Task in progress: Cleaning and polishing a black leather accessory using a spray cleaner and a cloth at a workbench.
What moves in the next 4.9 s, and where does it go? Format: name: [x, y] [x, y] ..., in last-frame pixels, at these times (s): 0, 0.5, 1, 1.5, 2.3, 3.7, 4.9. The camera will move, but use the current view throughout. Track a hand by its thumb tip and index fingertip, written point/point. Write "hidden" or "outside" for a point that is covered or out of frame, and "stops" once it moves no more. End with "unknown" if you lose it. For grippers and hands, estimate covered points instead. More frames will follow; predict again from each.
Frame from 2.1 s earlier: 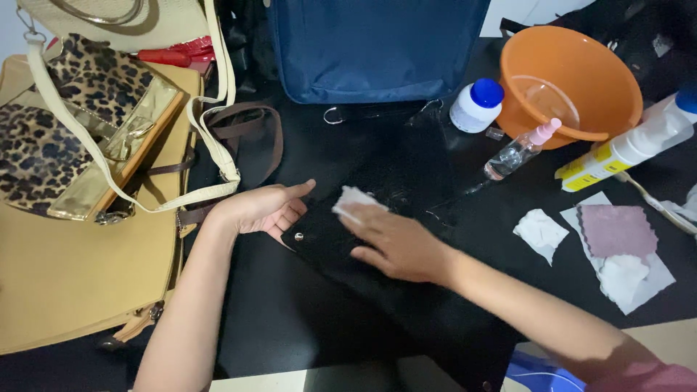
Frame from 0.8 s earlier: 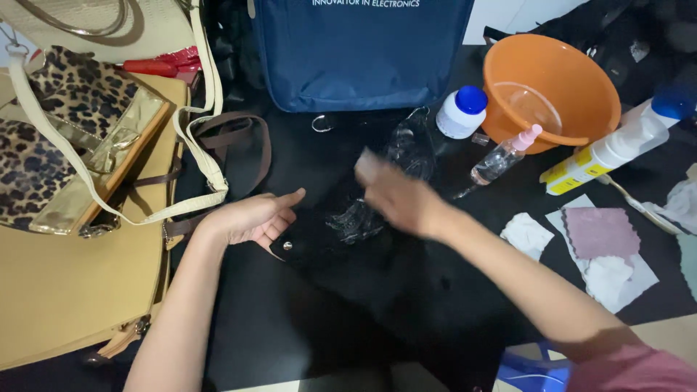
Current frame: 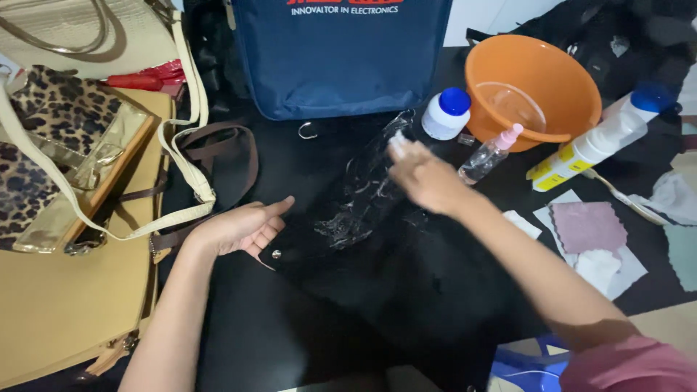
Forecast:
small white wiping cloth: [400, 146] [380, 175] [324, 217] [312, 234] [338, 211] [400, 169] [387, 197]
left hand: [291, 202]/[287, 233] [290, 201]/[283, 232] [284, 185]/[293, 237] [276, 181]/[293, 238] [274, 182]/[289, 236] [292, 188]/[288, 238] [425, 320]/[432, 286]
right hand: [394, 173]/[394, 158] [368, 208]/[368, 174] [320, 261]/[308, 222] [322, 276]/[301, 244] [344, 249]/[325, 222] [390, 197]/[385, 171] [386, 224]/[373, 204]

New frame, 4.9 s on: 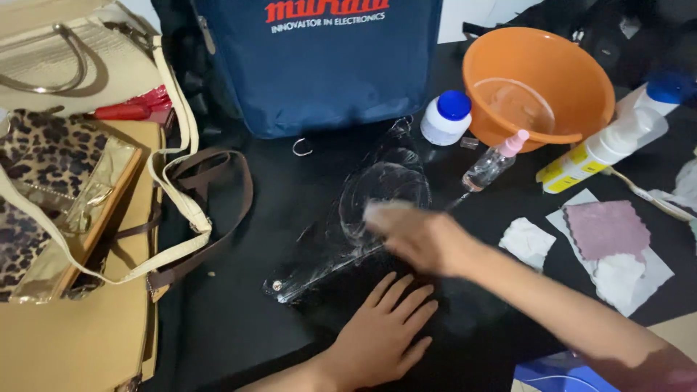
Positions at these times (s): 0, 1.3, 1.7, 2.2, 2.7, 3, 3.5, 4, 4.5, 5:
small white wiping cloth: [383, 213] [367, 220] [354, 218] [335, 245] [341, 240] [321, 244] [285, 277] [321, 267] [335, 258] [333, 259]
left hand: [431, 343]/[437, 305] [429, 342]/[437, 305] [385, 305]/[386, 301] [273, 230]/[271, 265] [276, 220]/[306, 262] [272, 224]/[305, 268] [263, 220]/[297, 269] [264, 215]/[303, 267] [152, 251]/[198, 217] outside
right hand: [384, 243]/[370, 222] [375, 242]/[350, 229] [358, 254]/[333, 234] [343, 296]/[315, 270] [354, 283]/[322, 259] [321, 308]/[293, 267] [289, 346]/[261, 303] [339, 324]/[310, 294] [353, 311]/[325, 283] [350, 314]/[321, 278]

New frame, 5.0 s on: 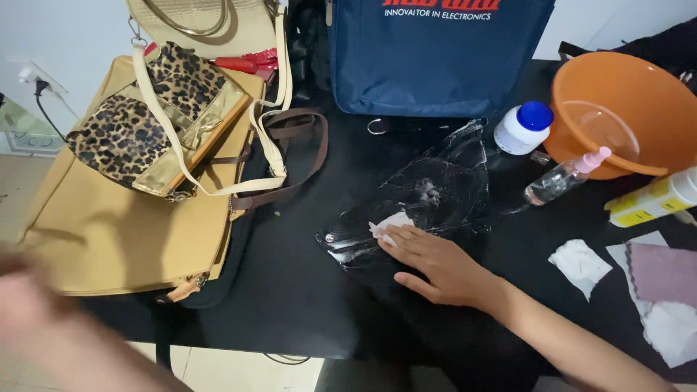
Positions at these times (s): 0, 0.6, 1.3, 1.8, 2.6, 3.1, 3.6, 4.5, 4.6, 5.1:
small white wiping cloth: [391, 226] [392, 229] [389, 225] [369, 229] [400, 184] [433, 169] [458, 162] [443, 193] [469, 154] [454, 184]
left hand: outside [307, 225]/[328, 176] [360, 331]/[374, 312] [311, 239]/[314, 229] [328, 214]/[324, 230] [346, 255]/[360, 223] [338, 261]/[359, 228] [339, 262]/[356, 241] stops
right hand: [395, 278]/[376, 241] [395, 275]/[375, 239] [391, 271]/[373, 239] [368, 271]/[351, 245] [377, 219]/[372, 186] [407, 194]/[405, 168] [428, 181]/[427, 160] [426, 215]/[426, 208] [444, 179]/[446, 176] [454, 197]/[435, 195]

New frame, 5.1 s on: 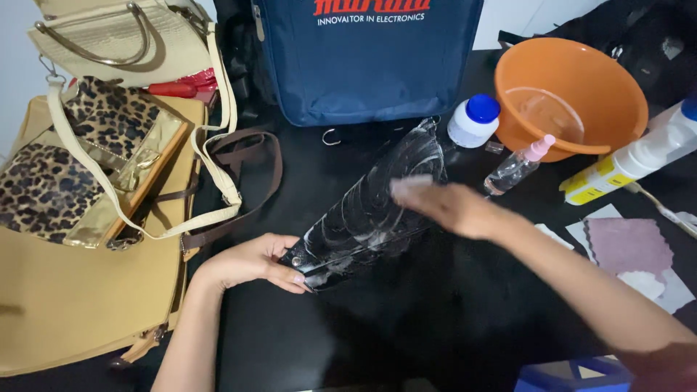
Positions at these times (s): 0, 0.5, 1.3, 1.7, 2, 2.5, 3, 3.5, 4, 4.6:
small white wiping cloth: [411, 188] [418, 188] [428, 169] [421, 181] [420, 172] [379, 192] [394, 191] [429, 179] [404, 175] [355, 233]
right hand: [412, 202]/[395, 202] [409, 225]/[398, 195] [396, 199]/[399, 165] [410, 209]/[400, 188] [407, 196]/[403, 170] [368, 226]/[363, 191] [386, 222]/[378, 188] [412, 213]/[412, 180] [388, 216]/[385, 179] [358, 279]/[339, 248]

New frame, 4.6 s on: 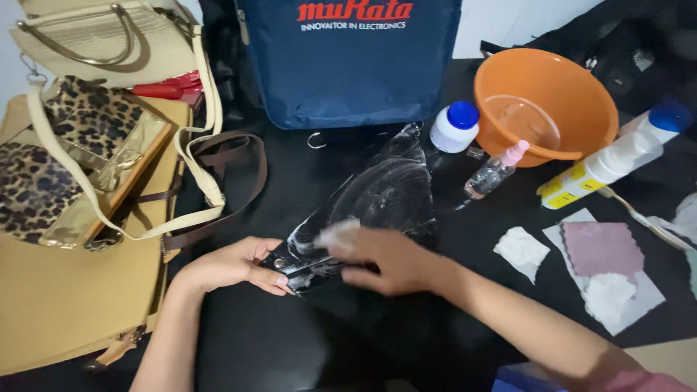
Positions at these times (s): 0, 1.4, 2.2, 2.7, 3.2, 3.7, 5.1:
small white wiping cloth: [339, 234] [413, 148] [342, 211] [290, 248] [323, 250] [335, 228] [375, 170]
left hand: [290, 286]/[304, 264] [289, 288]/[306, 263] [290, 289]/[306, 262] [282, 289]/[303, 261] [282, 239]/[302, 255] [286, 286]/[300, 256] [286, 286]/[300, 253]
right hand: [341, 280]/[323, 249] [389, 172]/[394, 148] [335, 273]/[323, 225] [301, 299]/[278, 266] [340, 300]/[320, 265] [334, 272]/[324, 245] [371, 206]/[364, 185]

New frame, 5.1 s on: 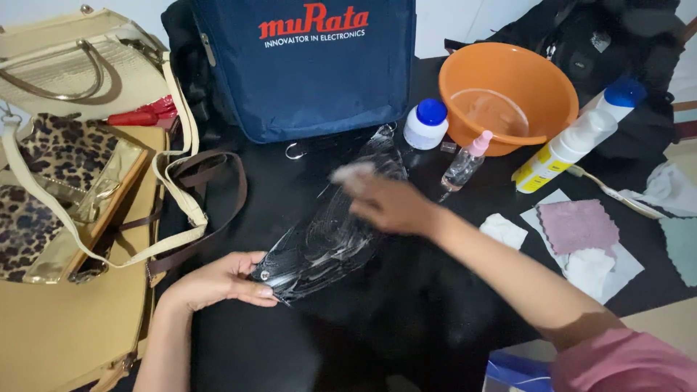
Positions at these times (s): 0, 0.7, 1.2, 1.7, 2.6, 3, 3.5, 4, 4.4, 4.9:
small white wiping cloth: [353, 174] [368, 225] [339, 229] [349, 229] [383, 179] [349, 231] [290, 264] [365, 169] [406, 224] [480, 89]
left hand: [277, 297]/[289, 264] [279, 298]/[287, 261] [278, 298]/[285, 263] [279, 299]/[290, 262] [278, 299]/[290, 262] [277, 299]/[292, 262] [275, 305]/[289, 276] [278, 304]/[292, 273] [279, 303]/[293, 271] [276, 305]/[292, 284]
right hand: [352, 209]/[344, 190] [364, 271]/[359, 233] [344, 287]/[337, 245] [366, 270]/[349, 252] [384, 206]/[373, 181] [358, 260]/[338, 246] [298, 308]/[286, 283] [348, 196]/[350, 169] [414, 198]/[404, 191] [481, 101]/[481, 71]

